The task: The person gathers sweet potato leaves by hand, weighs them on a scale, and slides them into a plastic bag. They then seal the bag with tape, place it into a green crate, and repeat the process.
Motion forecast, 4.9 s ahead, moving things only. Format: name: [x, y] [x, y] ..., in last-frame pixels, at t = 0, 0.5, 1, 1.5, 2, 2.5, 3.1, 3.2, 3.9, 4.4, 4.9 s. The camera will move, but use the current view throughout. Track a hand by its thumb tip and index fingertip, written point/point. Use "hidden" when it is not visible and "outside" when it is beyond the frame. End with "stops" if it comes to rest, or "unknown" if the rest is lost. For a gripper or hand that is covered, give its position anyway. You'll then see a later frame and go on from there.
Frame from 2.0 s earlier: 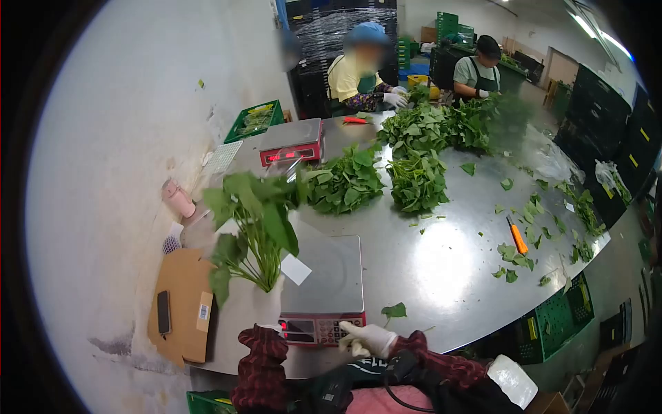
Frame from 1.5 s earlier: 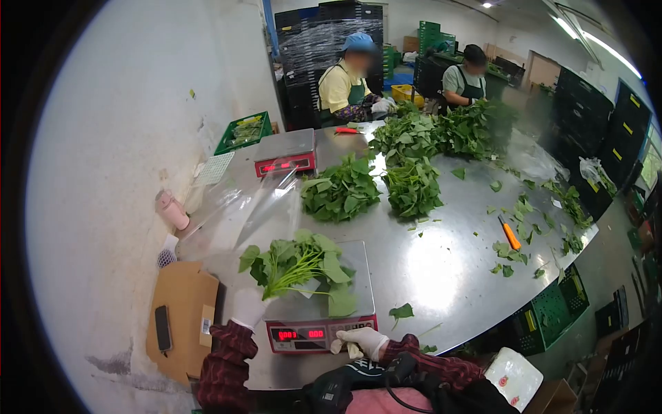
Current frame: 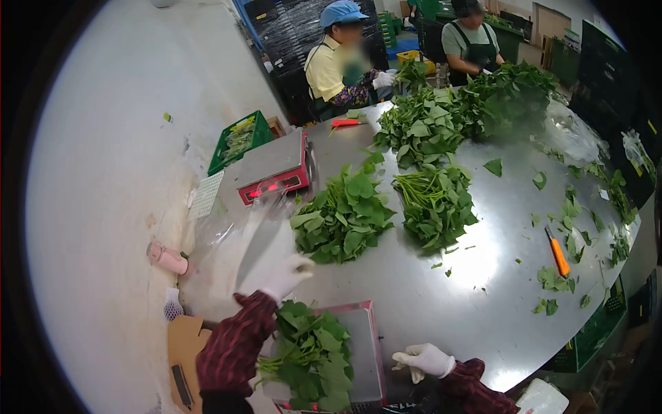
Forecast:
large bunch of sweet potato leaves: [434, 205] [434, 205] [434, 205] [434, 205] [434, 205] [434, 205] [443, 206] [448, 214] [493, 237] [245, 406] [232, 347]
left hand: [311, 276]/[309, 265] [321, 243]/[319, 240] [322, 240]/[321, 236] [324, 256]/[328, 247] [326, 254]/[331, 246] [374, 222]/[392, 196] [410, 191]/[418, 180] [415, 201]/[418, 194] [481, 305]/[483, 299] outside/[316, 413] [229, 361]/[217, 344]
right hand: [396, 355]/[404, 368] [376, 276]/[378, 291] [329, 239]/[325, 247] [335, 248]/[331, 254] [367, 287]/[368, 280] [532, 287]/[532, 292] [517, 295]/[520, 298] [518, 294]/[519, 297] [517, 289]/[516, 295] [392, 404]/[397, 409] [361, 402]/outside

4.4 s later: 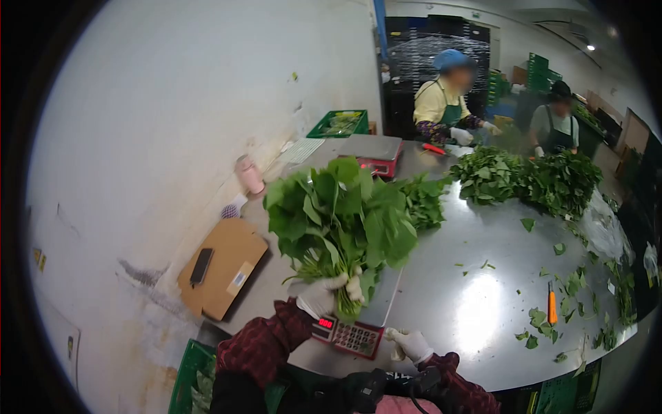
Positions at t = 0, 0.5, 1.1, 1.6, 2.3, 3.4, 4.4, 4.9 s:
large bunch of sweet potato leaves: [339, 223] [325, 217] [345, 263] [350, 259] [353, 264] stops
left hand: [344, 274]/[358, 273] [295, 238]/[293, 224] [301, 276]/[309, 247] [327, 276]/[321, 262] [324, 279]/[320, 253] [332, 298]/[336, 287] [338, 304]/[344, 295] [333, 293]/[336, 283]
right hand: [391, 330]/[389, 342] [368, 320]/[351, 330] [364, 319]/[355, 329] [354, 294]/[361, 294] [353, 328]/[357, 333] [351, 316]/[349, 317] [343, 312]/[351, 309] [471, 284]/[481, 286]

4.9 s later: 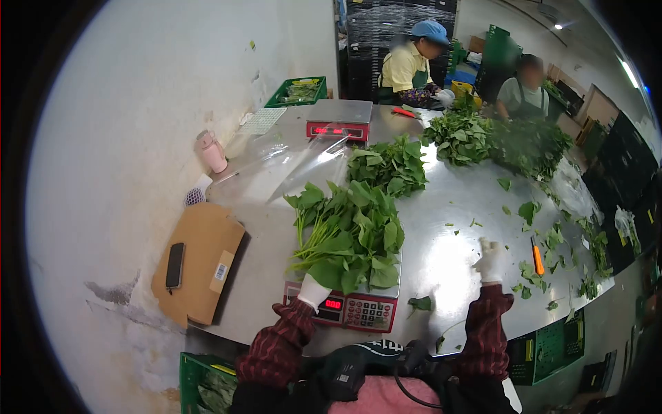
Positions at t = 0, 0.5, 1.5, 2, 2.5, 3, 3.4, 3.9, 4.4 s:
loose bunch of sweet potato leaves: [388, 166] [388, 166] [388, 166] [392, 175] [387, 193] [451, 216] [482, 260] [482, 266] [485, 264]
left hand: [340, 270]/[341, 258] [299, 279]/[299, 262] [362, 152]/[365, 147] [391, 135]/[378, 135] [390, 150]/[386, 155] [473, 245]/[485, 262] [463, 292]/[463, 300] [468, 308]/[467, 303] [474, 283]/[471, 280]
right hand: [476, 242]/[483, 244] [421, 258]/[428, 263] [454, 273]/[448, 279] [463, 271]/[456, 280] [458, 275]/[455, 284] [494, 274]/[484, 278] [494, 304]/[488, 308] [487, 300]/[485, 303] [476, 294]/[470, 286]

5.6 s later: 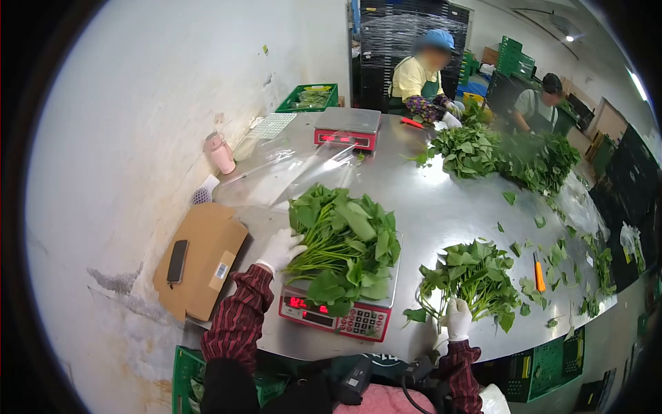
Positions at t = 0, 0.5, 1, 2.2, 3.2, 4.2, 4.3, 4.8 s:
large bunch of sweet potato leaves: [341, 244] [340, 244] [340, 244] [340, 244] [340, 242] [347, 231] [348, 231] [348, 236]
loose bunch of sweet potato leaves: [471, 282] [471, 282] [471, 282] [471, 284] [452, 287] stops
left hand: [304, 247]/[302, 236] [281, 244]/[281, 234] [292, 252]/[293, 237] [414, 321]/[420, 308] [294, 257]/[291, 240] [319, 239]/[315, 226] [328, 248]/[321, 231] [331, 270]/[330, 241]
right hand: [453, 298]/[451, 300] [437, 294]/[436, 296] [410, 296]/[412, 300] [486, 284]/[483, 293] [405, 316]/[407, 321] [333, 267]/[346, 264] [338, 258]/[346, 252] [356, 274]/[366, 274]

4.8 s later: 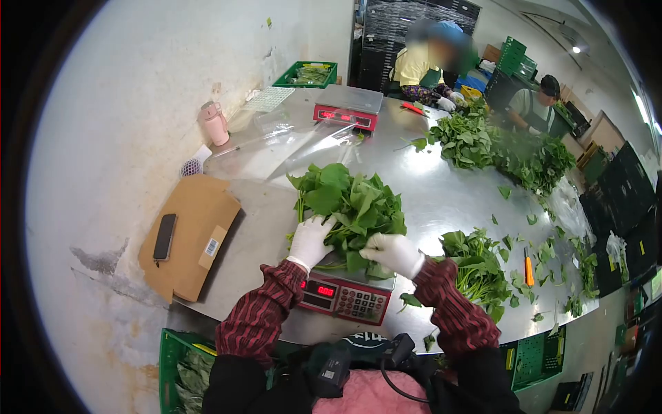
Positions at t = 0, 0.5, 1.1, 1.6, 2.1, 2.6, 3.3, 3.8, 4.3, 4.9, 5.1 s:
large bunch of sweet potato leaves: [350, 215] [354, 216] [354, 222] [357, 223] [355, 220] [348, 236] [384, 243] [400, 243] [392, 251] [389, 244] [392, 249]
clear plastic wrapping sheet: hidden hidden [371, 273] [377, 269] [370, 258] [366, 255] [400, 264] [411, 269] [410, 267] [399, 270] [391, 271]
left hand: [333, 249]/[334, 219] [339, 259]/[339, 228] [328, 252]/[336, 229] [340, 268]/[344, 240] [361, 265]/[350, 242] [361, 265]/[348, 242] [366, 259]/[358, 246] [380, 260]/[376, 246] [381, 259]/[371, 248] [345, 238]/[345, 221] [289, 214]/[289, 209]
right hand: [363, 254]/[372, 255] [353, 262]/[365, 259] [396, 290]/[404, 272] [403, 260]/[407, 261] [394, 264]/[405, 257] [305, 220]/[306, 209] [357, 193]/[372, 188] [389, 201]/[381, 217] [388, 242]/[395, 231] [387, 261]/[396, 233] [385, 263]/[402, 238]

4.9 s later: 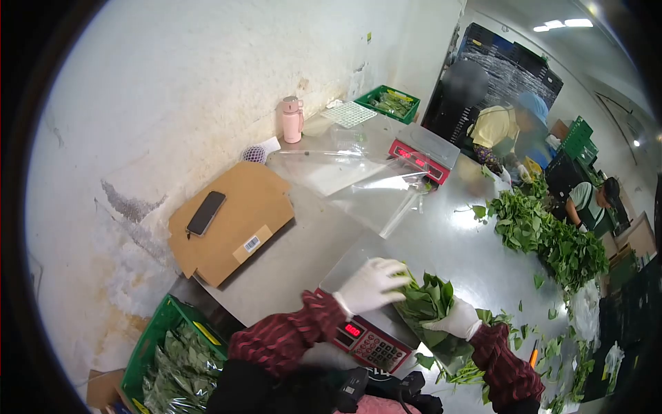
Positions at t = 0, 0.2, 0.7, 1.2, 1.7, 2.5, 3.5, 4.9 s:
large bunch of sweet potato leaves: [426, 305] [428, 310] [413, 299] [418, 298] [408, 302] [390, 326] [388, 333] [406, 324]
clear plastic bag: [378, 203] [378, 203] [385, 194] [376, 177] [351, 202] [347, 245] [361, 255] [354, 252]
clear plastic wrapping sheet: [432, 336] [426, 337] [403, 304] [406, 302] [403, 324] [396, 352] [399, 359] [409, 353]
left hand: [399, 295]/[405, 279] [350, 250]/[350, 244] [385, 216]/[382, 215] [362, 182]/[362, 184] [336, 212]/[338, 207] [350, 286]/[353, 282] [352, 279]/[350, 276] [338, 262]/[339, 253]
right hand: [425, 325]/[440, 301] [425, 329]/[445, 308] [407, 321]/[430, 297] [416, 322]/[435, 304] [412, 336]/[432, 304] [394, 357]/[420, 334] [398, 360]/[425, 341] [411, 349]/[430, 335]

